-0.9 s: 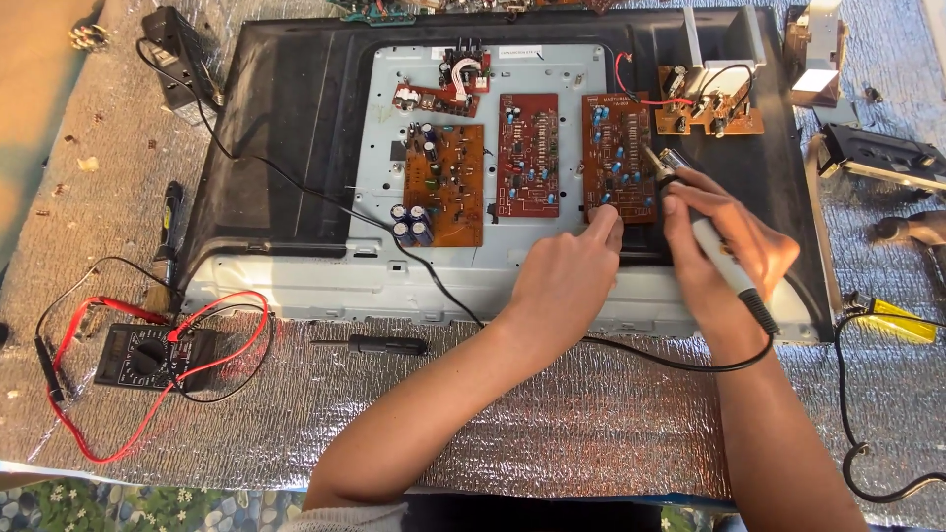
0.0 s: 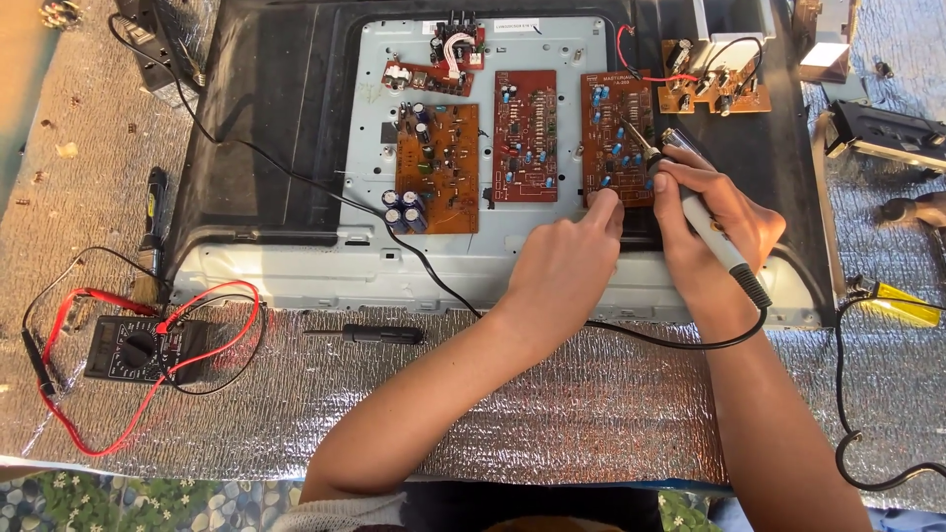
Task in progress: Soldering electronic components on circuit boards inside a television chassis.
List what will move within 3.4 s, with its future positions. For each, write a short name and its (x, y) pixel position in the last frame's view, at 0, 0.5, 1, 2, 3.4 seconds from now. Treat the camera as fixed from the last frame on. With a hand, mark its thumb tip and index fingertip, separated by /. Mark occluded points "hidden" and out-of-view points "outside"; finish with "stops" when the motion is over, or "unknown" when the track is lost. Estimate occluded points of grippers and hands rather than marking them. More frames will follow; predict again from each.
grey and white soldering iron: (699, 216) (700, 215) (715, 219) (715, 226) (701, 208)
left hand: (573, 255)/(601, 217) (584, 258)/(601, 220) (593, 267)/(601, 220) (601, 271)/(607, 215) (580, 266)/(595, 224)
right hand: (661, 173)/(661, 174) (668, 170)/(662, 177) (684, 173)/(678, 183) (679, 175)/(678, 182) (673, 187)/(690, 172)

